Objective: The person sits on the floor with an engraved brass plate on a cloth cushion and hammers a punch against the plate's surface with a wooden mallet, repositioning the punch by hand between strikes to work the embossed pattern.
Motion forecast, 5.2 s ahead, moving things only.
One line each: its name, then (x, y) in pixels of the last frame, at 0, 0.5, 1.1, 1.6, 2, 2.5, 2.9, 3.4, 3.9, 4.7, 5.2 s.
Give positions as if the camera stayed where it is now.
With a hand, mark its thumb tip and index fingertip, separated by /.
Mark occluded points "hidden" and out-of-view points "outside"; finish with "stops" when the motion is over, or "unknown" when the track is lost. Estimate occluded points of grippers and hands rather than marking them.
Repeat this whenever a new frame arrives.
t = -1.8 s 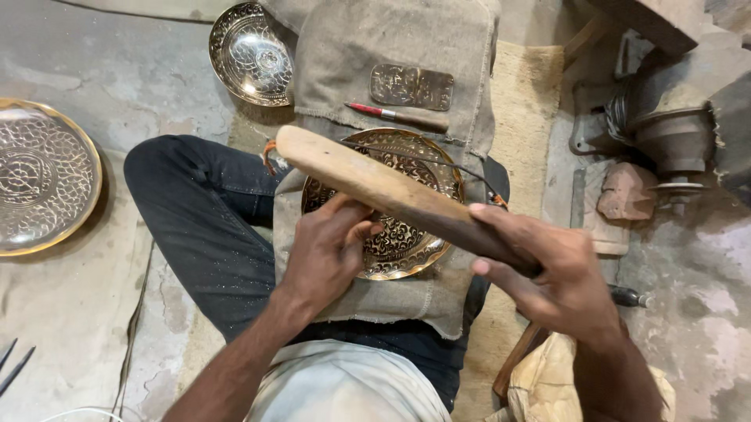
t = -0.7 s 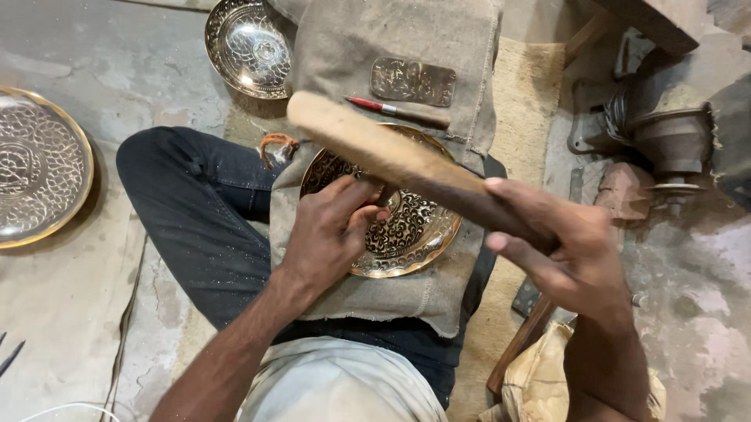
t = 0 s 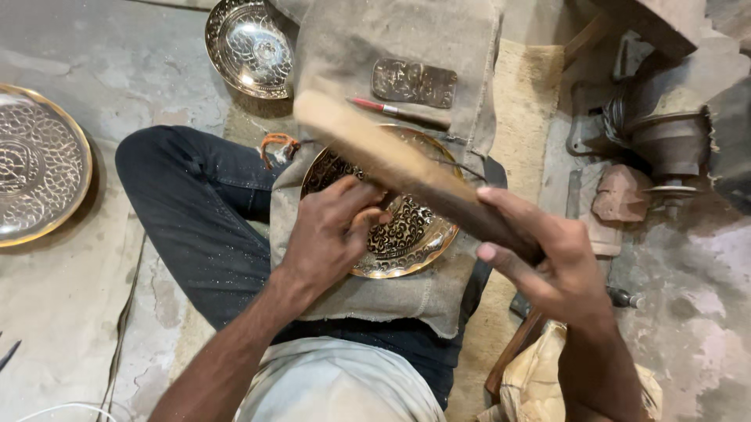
long wooden mallet stick: (418, 176) (541, 121) (434, 122) (426, 137) (402, 184) (421, 155) (431, 154) (426, 173) (420, 175) (425, 131) (428, 152)
small metal punch: (386, 202) (352, 169) (335, 182) (376, 219) (373, 219) (380, 215) (379, 213) (380, 212) (382, 212) (382, 204) (385, 206)
left hand: (369, 207)/(391, 187) (368, 190)/(359, 152) (348, 207)/(343, 165) (362, 236)/(382, 200) (358, 236)/(383, 194) (367, 232)/(382, 194) (353, 234)/(379, 194) (360, 231)/(383, 195) (364, 230)/(379, 200) (369, 220)/(382, 185) (359, 224)/(384, 185)
right hand: (484, 257)/(488, 199) (513, 241)/(554, 196) (445, 221)/(473, 191) (473, 234)/(512, 184) (466, 261)/(469, 204) (472, 247)/(473, 199) (494, 244)/(506, 188) (476, 250)/(481, 192) (476, 254)/(483, 196) (471, 233)/(477, 174) (491, 233)/(501, 179)

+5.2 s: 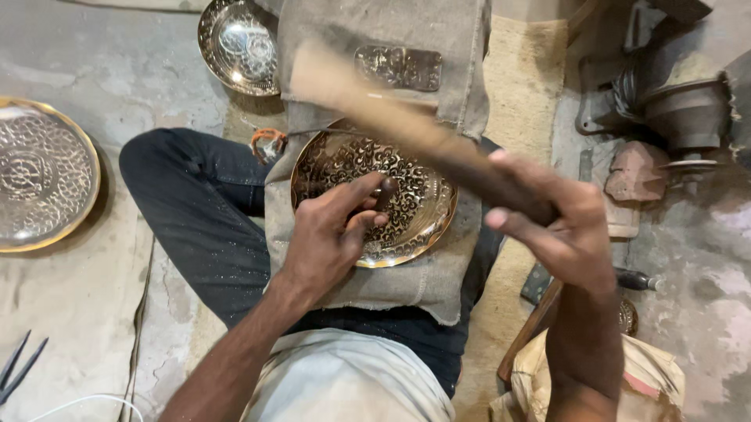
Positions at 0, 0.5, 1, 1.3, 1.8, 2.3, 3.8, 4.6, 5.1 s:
long wooden mallet stick: (422, 138) (437, 130) (414, 174) (424, 172) (422, 171) (416, 172) (450, 151) (553, 134) (557, 133)
small metal punch: (384, 196) (385, 198) (384, 201) (386, 199) (389, 200) (388, 200) hidden (389, 194) (411, 199)
left hand: (360, 215)/(382, 175) (361, 218)/(381, 181) (368, 211)/(385, 189) (363, 216)/(387, 176) (359, 217)/(390, 183) (366, 213)/(391, 185) outside/(563, 412) (384, 217)/(404, 158) (380, 208)/(416, 185)
right hand: (490, 219)/(498, 162) (492, 232)/(513, 165) (479, 252)/(478, 198) (479, 246)/(488, 192) (483, 250)/(488, 196) (478, 250)/(483, 195) (492, 245)/(518, 199) (481, 241)/(515, 216) (489, 199)/(511, 191)

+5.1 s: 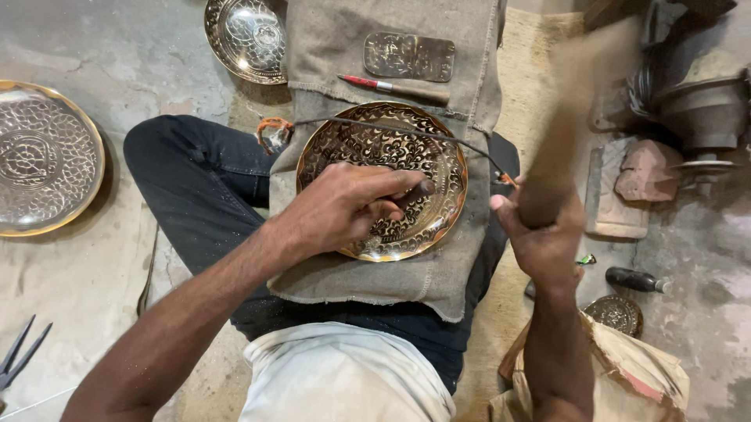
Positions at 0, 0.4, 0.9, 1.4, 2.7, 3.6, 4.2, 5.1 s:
long wooden mallet stick: (569, 129) (435, 172) (443, 170) (538, 155) (552, 105) (434, 154) (476, 134) (453, 180)
small metal punch: (417, 193) (408, 200) (415, 195) (421, 194) (395, 187) stops
left hand: (385, 202)/(423, 180) (399, 202)/(429, 183) (384, 204)/(428, 179) (397, 209)/(427, 181) (380, 201)/(399, 165) (378, 199)/(399, 163) (377, 203)/(402, 167) (373, 202)/(408, 166)
right hand: (496, 196)/(519, 188) (504, 217)/(504, 188) (512, 233)/(498, 197) (495, 218)/(512, 218) (553, 230)/(578, 176) (487, 244)/(488, 192) (505, 240)/(527, 189) (493, 261)/(507, 214)

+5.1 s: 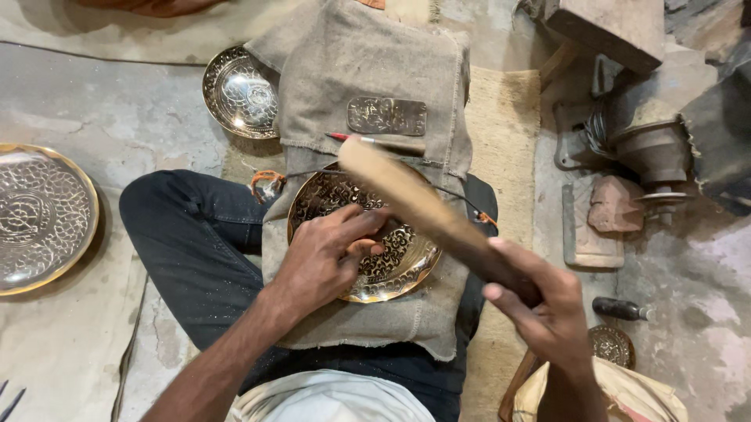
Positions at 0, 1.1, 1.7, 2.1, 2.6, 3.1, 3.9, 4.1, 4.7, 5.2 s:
long wooden mallet stick: (437, 219) (423, 218) (491, 176) (436, 189) (438, 192) (421, 209) (401, 198) (437, 175) (403, 199) (401, 198)
small metal punch: (384, 230) (384, 234) (379, 228) (383, 226) (384, 227) (384, 229) (362, 222) (368, 215) (366, 221) (366, 223)
left hand: (361, 244)/(393, 208) (372, 246)/(393, 223) (358, 245)/(382, 210) (359, 243)/(384, 208) (363, 245)/(387, 210) (348, 248)/(382, 218) (354, 231)/(365, 218) (352, 233)/(368, 204) (345, 234)/(370, 212) (353, 233)/(364, 222)
right hand: (480, 296)/(489, 249) (468, 294)/(474, 244) (486, 267)/(503, 219) (483, 271)/(500, 226) (481, 275)/(499, 228) (474, 293)/(486, 241) (465, 262)/(460, 215) (471, 249)/(482, 195) (466, 264)/(464, 217) (460, 269)/(458, 219)

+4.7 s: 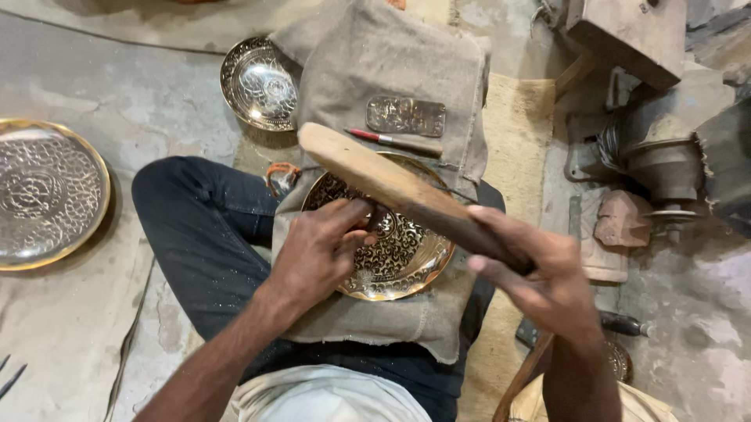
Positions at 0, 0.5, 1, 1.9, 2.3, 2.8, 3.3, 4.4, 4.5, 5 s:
long wooden mallet stick: (413, 199) (411, 199) (408, 202) (450, 158) (417, 202) (413, 206) (426, 192) (408, 198) (450, 152) (428, 190)
left hand: (352, 231)/(379, 211) (361, 230)/(372, 221) (371, 232)/(380, 219) (367, 235)/(386, 201) (367, 233)/(388, 211) (347, 239)/(385, 213) (367, 245)/(377, 204) (363, 243)/(380, 219) (352, 240)/(383, 208) (365, 243)/(386, 209)
right hand: (472, 269)/(473, 222) (465, 273)/(466, 223) (463, 276)/(461, 229) (489, 260)/(511, 209) (467, 280)/(474, 227) (468, 289)/(474, 231) (459, 268)/(484, 220) (458, 272)/(467, 221) (489, 249)/(512, 202) (469, 265)/(478, 219)

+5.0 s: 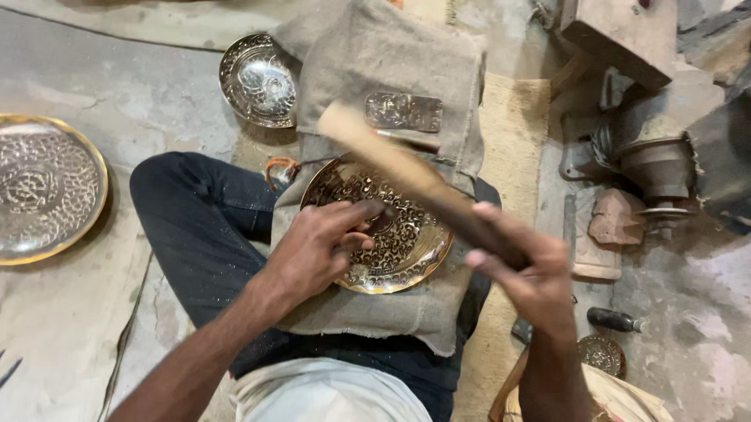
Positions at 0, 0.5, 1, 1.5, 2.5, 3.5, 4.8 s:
long wooden mallet stick: (425, 188) (415, 201) (420, 202) (435, 178) (449, 149) (412, 208) (432, 162)
left hand: (363, 240)/(384, 206) (369, 240)/(382, 213) (365, 239)/(384, 212) (367, 241)/(383, 209) (346, 231)/(376, 198) (353, 228)/(367, 215) (362, 241)/(374, 208)
right hand: (465, 261)/(475, 216) (456, 273)/(464, 225) (457, 276)/(467, 228) (465, 271)/(483, 217) (470, 248)/(491, 193) (458, 276)/(467, 225) (468, 258)/(473, 211)

